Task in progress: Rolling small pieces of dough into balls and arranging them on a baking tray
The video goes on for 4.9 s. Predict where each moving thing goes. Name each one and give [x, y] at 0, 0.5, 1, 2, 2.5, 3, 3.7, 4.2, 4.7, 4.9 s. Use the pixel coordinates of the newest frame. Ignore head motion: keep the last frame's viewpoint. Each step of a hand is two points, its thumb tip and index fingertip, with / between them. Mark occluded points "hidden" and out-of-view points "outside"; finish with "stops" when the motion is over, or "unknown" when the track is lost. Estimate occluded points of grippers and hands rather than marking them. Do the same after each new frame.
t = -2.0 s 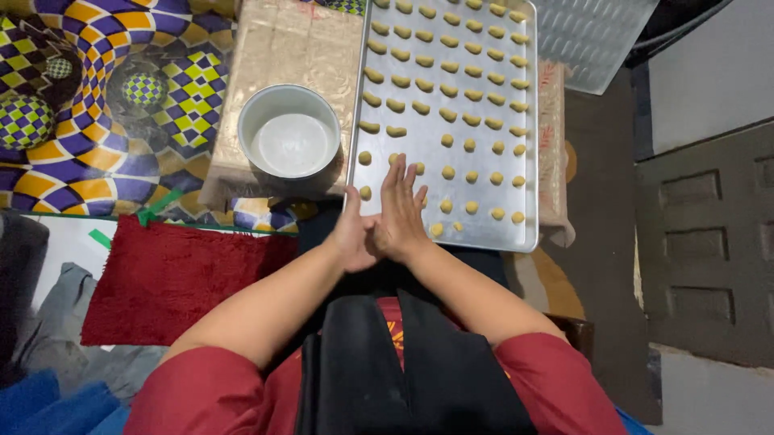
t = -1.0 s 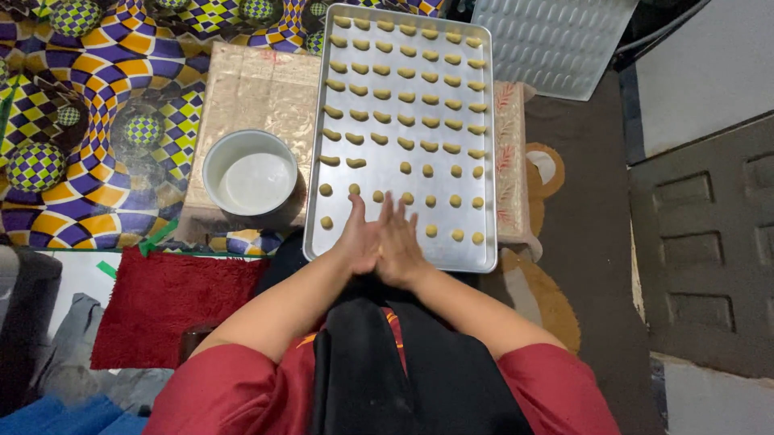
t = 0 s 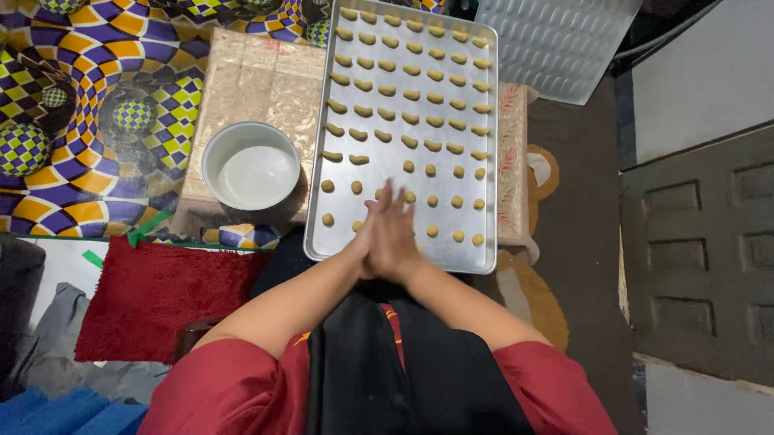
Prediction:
left hand: [364, 190]/[405, 206] [349, 244]/[379, 204] [349, 183]/[405, 206] [357, 191]/[401, 210] [348, 182]/[403, 197] [348, 195]/[405, 215] [348, 192]/[407, 210] [354, 189]/[416, 208] [351, 188]/[410, 197] [345, 191]/[399, 198]
right hand: [360, 244]/[388, 187] [363, 243]/[380, 191] [364, 240]/[383, 192] [355, 251]/[378, 194] [349, 269]/[366, 207] [370, 239]/[391, 180] [358, 249]/[378, 196] [367, 235]/[398, 177] [354, 252]/[371, 202] [363, 241]/[386, 192]

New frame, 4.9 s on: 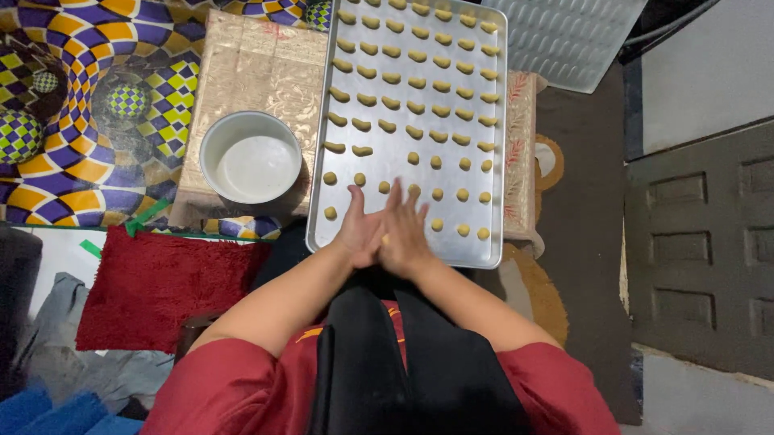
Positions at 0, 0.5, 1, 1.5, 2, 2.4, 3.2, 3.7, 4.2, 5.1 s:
yellow dough piece: [385, 239] hidden hidden hidden [385, 234] [382, 232] [382, 229] [372, 235] [394, 189] [386, 153]
left hand: [349, 185]/[405, 193] [363, 185]/[413, 212] [360, 181]/[401, 180] [356, 193]/[402, 187] [356, 189]/[403, 186] [361, 182]/[416, 196] [358, 189]/[384, 190] [377, 192]/[387, 195] [368, 196]/[375, 195] [361, 200]/[362, 195]
right hand: [367, 236]/[391, 186] [372, 227]/[403, 172] [363, 260]/[390, 184] [364, 226]/[398, 178] [370, 224]/[412, 176] [357, 233]/[405, 174] [380, 238]/[379, 226] [372, 240]/[370, 233] [397, 196]/[397, 189] [387, 160]/[387, 152]

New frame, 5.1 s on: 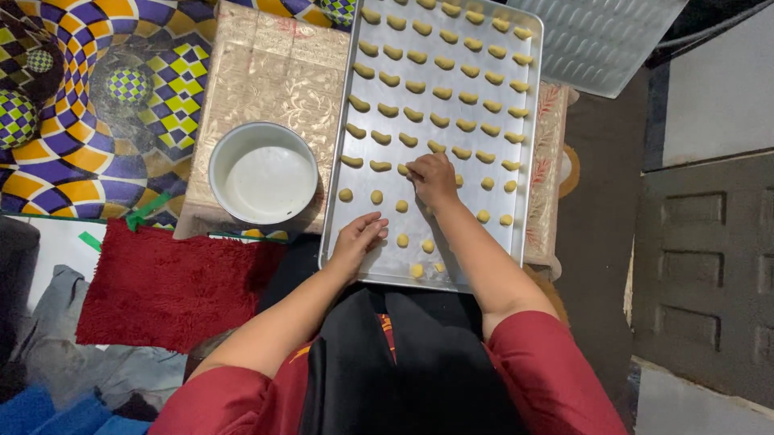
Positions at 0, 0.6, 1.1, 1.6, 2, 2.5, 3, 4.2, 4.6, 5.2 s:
left hand: [379, 224]/[379, 215] [368, 204]/[385, 205] [390, 211]/[440, 230] [379, 217]/[422, 224] [378, 214]/[414, 228] [390, 222]/[417, 234] [443, 254]/[425, 244] [373, 211]/[434, 225] [374, 213]/[424, 228] [381, 221]/[437, 240]
right hand: [406, 176]/[405, 168] [420, 190]/[428, 179] [390, 263]/[396, 212] [382, 280]/[412, 222] [389, 257]/[426, 206] [374, 276]/[420, 204] [370, 289]/[404, 225] [371, 300]/[395, 230] [372, 302]/[394, 227] [375, 269]/[420, 210]

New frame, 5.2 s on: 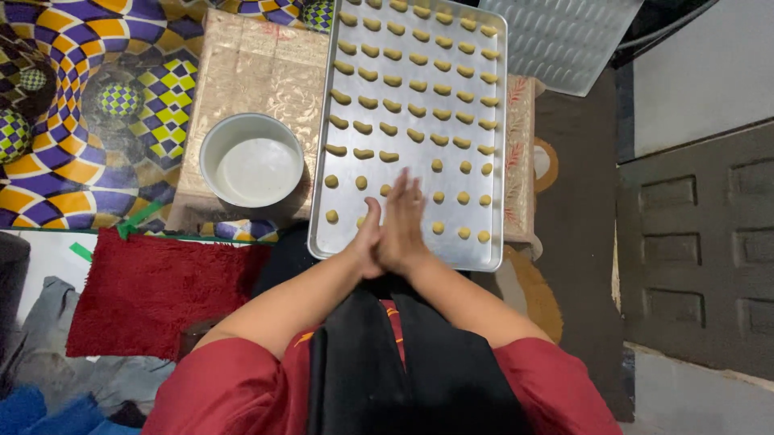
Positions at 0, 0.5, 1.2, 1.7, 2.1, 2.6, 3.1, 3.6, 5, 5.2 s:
yellow dough piece: hidden hidden hidden hidden hidden [394, 218] [408, 200] [411, 161] hidden hidden
left hand: [362, 192]/[418, 212] [355, 187]/[413, 198] [358, 189]/[402, 187] [354, 193]/[404, 189] [350, 188]/[416, 193] [357, 180]/[397, 189] [401, 186]/[388, 172] [366, 163]/[364, 150] [362, 139]/[361, 113] [365, 133]/[363, 120]
right hand: [359, 238]/[398, 181] [352, 265]/[379, 199] [361, 267]/[396, 196] [375, 228]/[408, 182] [376, 234]/[408, 171] [391, 227]/[393, 214] [408, 207]/[409, 199] [413, 167]/[412, 158] [397, 147]/[401, 133] [387, 134]/[389, 118]

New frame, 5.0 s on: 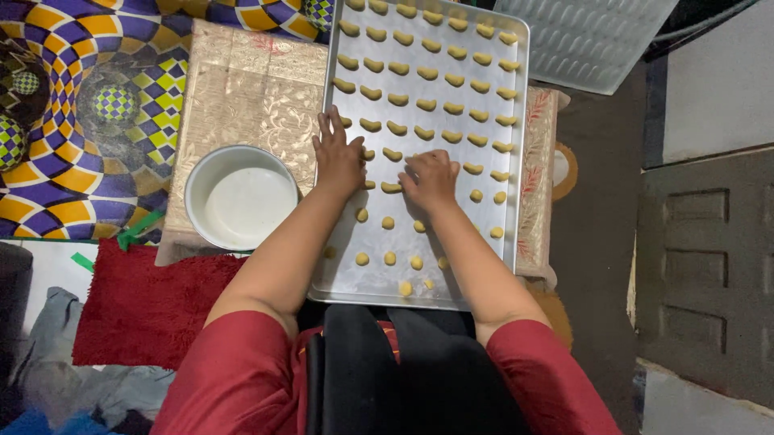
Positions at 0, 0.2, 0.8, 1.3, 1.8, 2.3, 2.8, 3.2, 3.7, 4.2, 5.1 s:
left hand: [363, 170]/[362, 141] [366, 162]/[365, 147] [342, 154]/[336, 141] [345, 153]/[339, 141] [366, 172]/[361, 154] [391, 193]/[392, 188] [366, 194]/[365, 179] [365, 198]/[364, 176] [375, 191]/[402, 205] [368, 230]/[424, 247] [382, 228]/[435, 241]
right hand: [401, 178]/[406, 163] [391, 163]/[393, 145] [416, 170]/[421, 150] [420, 169]/[420, 153] [421, 178]/[427, 170] [417, 196]/[417, 187] [396, 201]/[398, 181] [418, 199]/[425, 184] [395, 231]/[403, 219] [366, 299]/[402, 235] [369, 312]/[406, 241]

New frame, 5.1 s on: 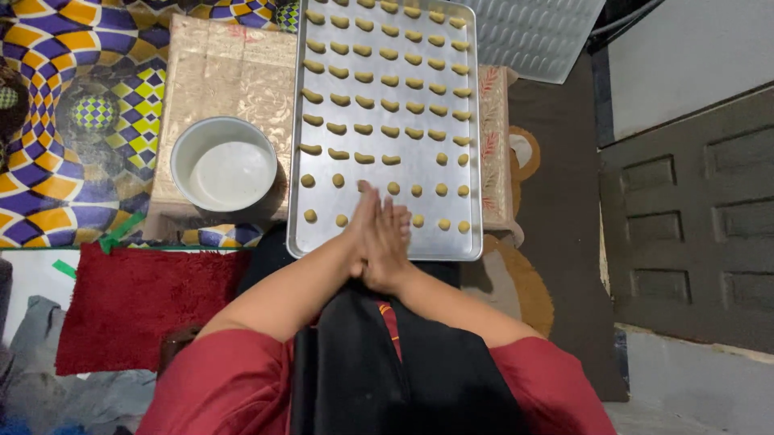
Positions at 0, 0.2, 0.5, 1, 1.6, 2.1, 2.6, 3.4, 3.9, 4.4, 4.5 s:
left hand: [354, 175]/[405, 191] [360, 180]/[411, 193] [354, 177]/[405, 181] [368, 168]/[420, 188] [359, 178]/[423, 206] [370, 174]/[401, 178] [355, 176]/[407, 186] [365, 176]/[425, 189] [350, 177]/[425, 191] [379, 175]/[392, 176] [388, 175]/[392, 177]
right hand: [350, 258]/[377, 189] [384, 222]/[403, 173] [375, 226]/[400, 174] [367, 222]/[396, 173] [385, 224]/[409, 173] [361, 243]/[389, 185] [367, 234]/[399, 183] [388, 203]/[432, 165] [423, 217]/[417, 173] [394, 232]/[391, 226] [395, 233]/[390, 228]

